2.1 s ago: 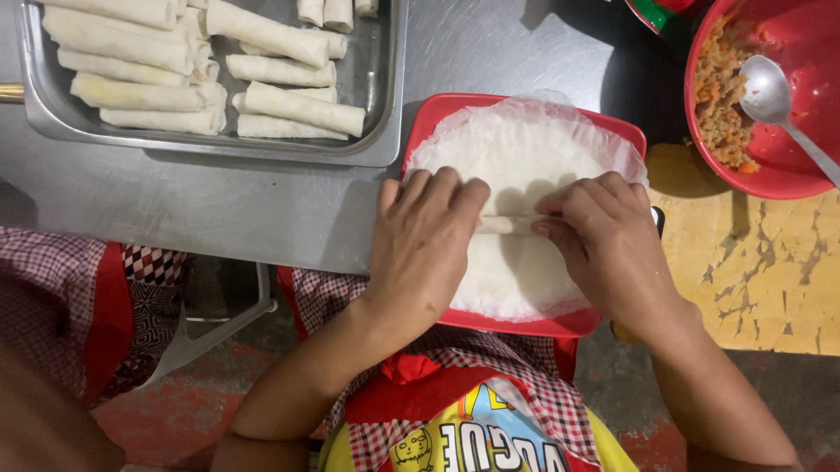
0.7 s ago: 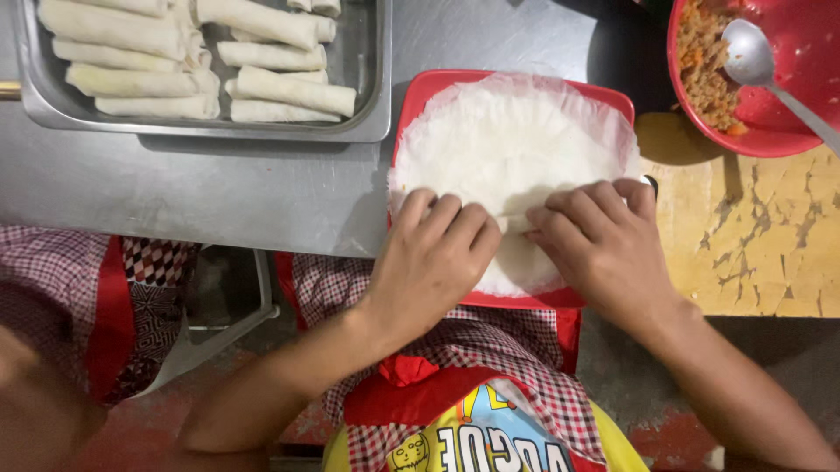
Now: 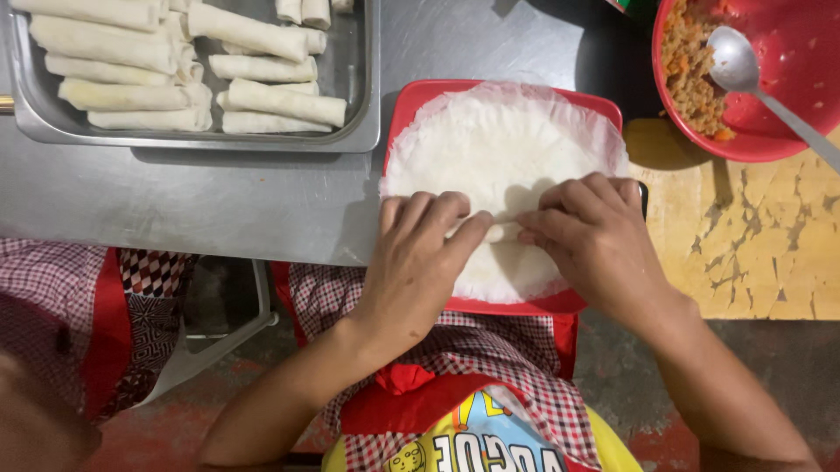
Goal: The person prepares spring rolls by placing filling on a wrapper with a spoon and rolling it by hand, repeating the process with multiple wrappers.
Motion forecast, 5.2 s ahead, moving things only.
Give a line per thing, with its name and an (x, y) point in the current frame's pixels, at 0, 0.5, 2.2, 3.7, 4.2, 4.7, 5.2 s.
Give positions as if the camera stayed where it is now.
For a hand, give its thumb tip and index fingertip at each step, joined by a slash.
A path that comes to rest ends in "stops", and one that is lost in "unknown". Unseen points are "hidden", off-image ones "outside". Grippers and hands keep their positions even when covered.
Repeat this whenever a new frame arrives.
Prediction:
white spring roll: (503, 232) (510, 232) (519, 198) (535, 226) (521, 229) stops
left hand: (459, 244)/(481, 217) (501, 283)/(499, 240) (514, 271)/(527, 235) (490, 296)/(498, 262) stops
right hand: (532, 241)/(527, 218) (601, 174)/(587, 148) outside (610, 285)/(574, 182) (588, 260)/(535, 205) (558, 251)/(510, 198) (595, 243)/(554, 182)

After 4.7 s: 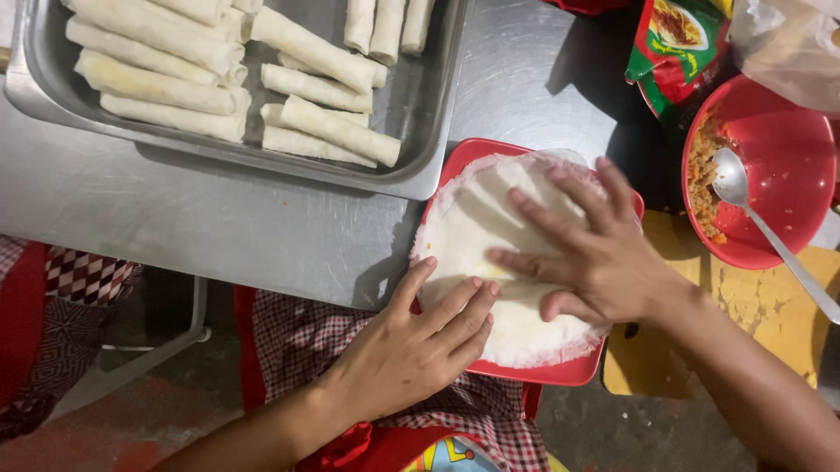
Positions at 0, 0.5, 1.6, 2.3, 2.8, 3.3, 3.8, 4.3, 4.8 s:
left hand: (467, 352)/(477, 318) (462, 352)/(476, 315) (463, 354)/(475, 320) (460, 359)/(472, 322) (456, 386)/(474, 320) (453, 382)/(471, 319) (452, 381)/(471, 320) (451, 385)/(469, 322) (468, 390)/(472, 320)
right hand: (540, 317)/(496, 256) (569, 313)/(535, 248) (524, 325)/(481, 281) (555, 302)/(526, 242) (569, 311)/(552, 252) (563, 323)/(558, 262) (574, 278)/(547, 249) (594, 306)/(559, 276) (551, 318)/(566, 278)

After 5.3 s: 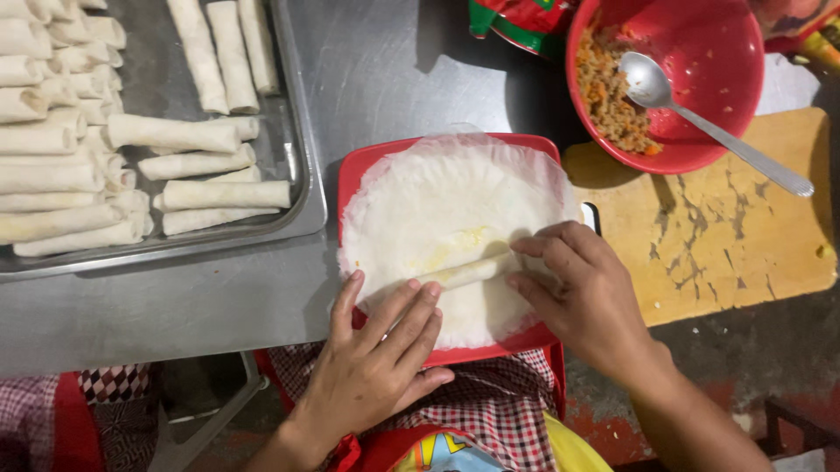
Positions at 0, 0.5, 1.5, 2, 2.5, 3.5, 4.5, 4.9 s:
white spring roll: (462, 274) (449, 277) (448, 260) (461, 249) (459, 238) (485, 296) (481, 325) (514, 359)
left hand: (450, 376)/(433, 314) (431, 316)/(443, 285) (440, 288)/(437, 262) (450, 276)/(458, 247) (468, 249)/(453, 228) (471, 279)/(493, 266) (507, 334)/(496, 294) (506, 363)/(531, 353)
right hand: (515, 281)/(523, 247) (490, 287)/(491, 259) (471, 268)/(469, 250) (481, 259)/(470, 238) (487, 365)/(461, 302) (563, 287)/(531, 256) (576, 309)/(596, 311) (547, 363)/(554, 364)

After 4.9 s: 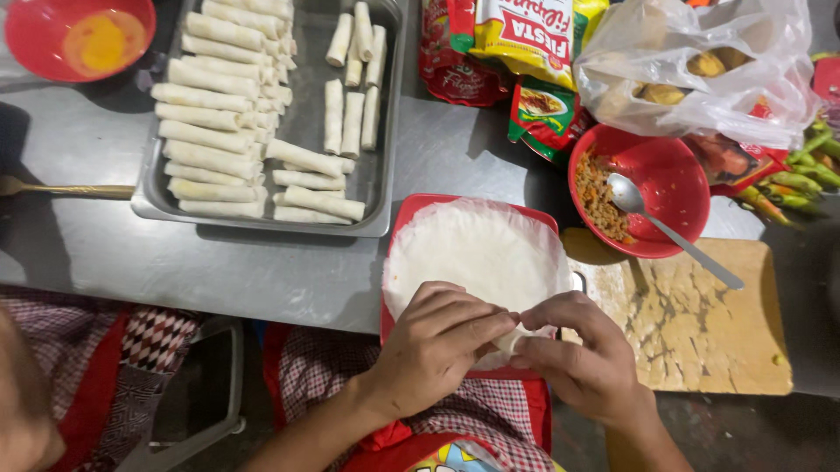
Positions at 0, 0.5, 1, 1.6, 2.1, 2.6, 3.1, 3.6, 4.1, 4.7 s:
white spring roll: (496, 340) (487, 338) (485, 313) (488, 320) (481, 303) (480, 308) (482, 310) (473, 299) (467, 312) (482, 314)
left hand: (490, 342)/(508, 321) (492, 344)/(504, 318) (488, 327)/(490, 292) (484, 333)/(495, 302) (473, 310)/(483, 284) (482, 324)/(483, 288) (481, 312)/(494, 294) (474, 305)/(476, 285) (466, 316)/(477, 296) (487, 328)/(489, 304)
right hand: (518, 359)/(523, 343) (529, 352)/(531, 339) (504, 335)/(524, 310) (515, 336)/(521, 327) (502, 312)/(516, 303) (492, 331)/(522, 308) (509, 325)/(509, 316) (485, 317)/(506, 297) (488, 321)/(498, 315) (505, 323)/(509, 291)

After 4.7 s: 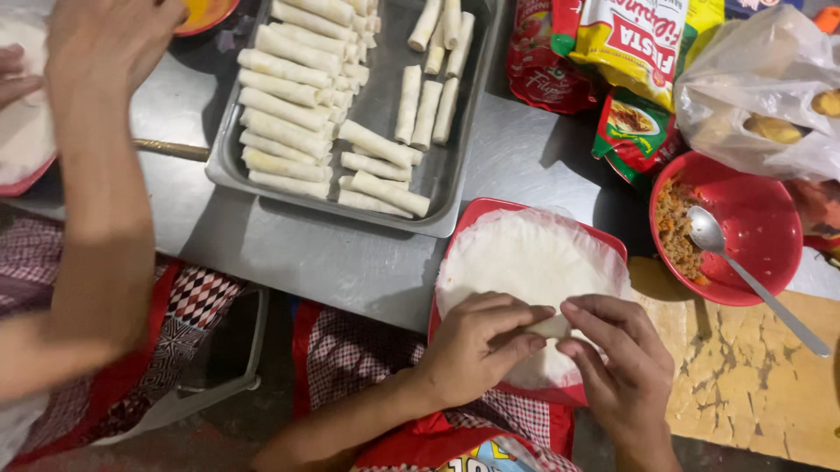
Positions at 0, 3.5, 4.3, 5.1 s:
left hand: (542, 344)/(547, 319) (578, 322)/(584, 304) (533, 346)/(548, 319) (539, 357)/(551, 328)

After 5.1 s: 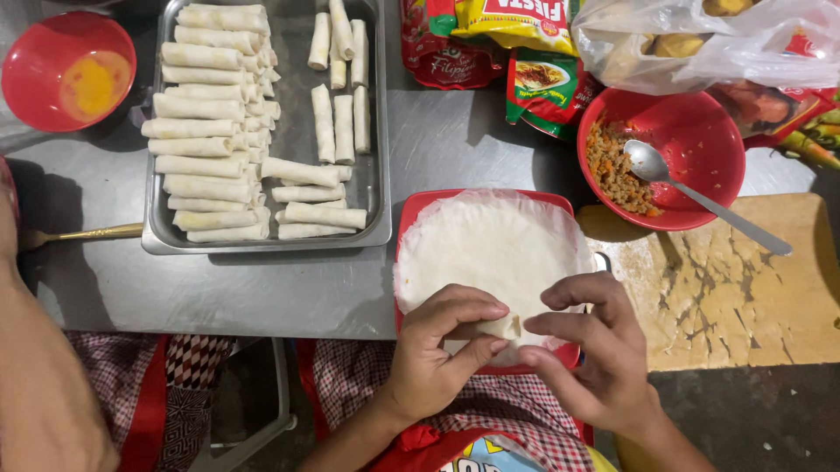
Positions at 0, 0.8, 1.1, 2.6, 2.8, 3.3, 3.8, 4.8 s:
white spring roll: (491, 326) (494, 317) (503, 307) (431, 292) (463, 290) (456, 292) (470, 321) (501, 333)
left hand: (502, 341)/(503, 310) (506, 330)/(502, 297) (505, 325)/(506, 299) (427, 296)/(420, 268) (445, 286)/(440, 264) (422, 285)/(429, 260) (453, 337)/(456, 301) (495, 371)/(496, 329)
right hand: (524, 349)/(534, 324) (524, 318)/(524, 301) (533, 309)/(533, 286) (613, 269)/(632, 233) (497, 356)/(505, 291) (511, 320)/(502, 298) (518, 326)/(514, 308) (519, 333)/(529, 293)

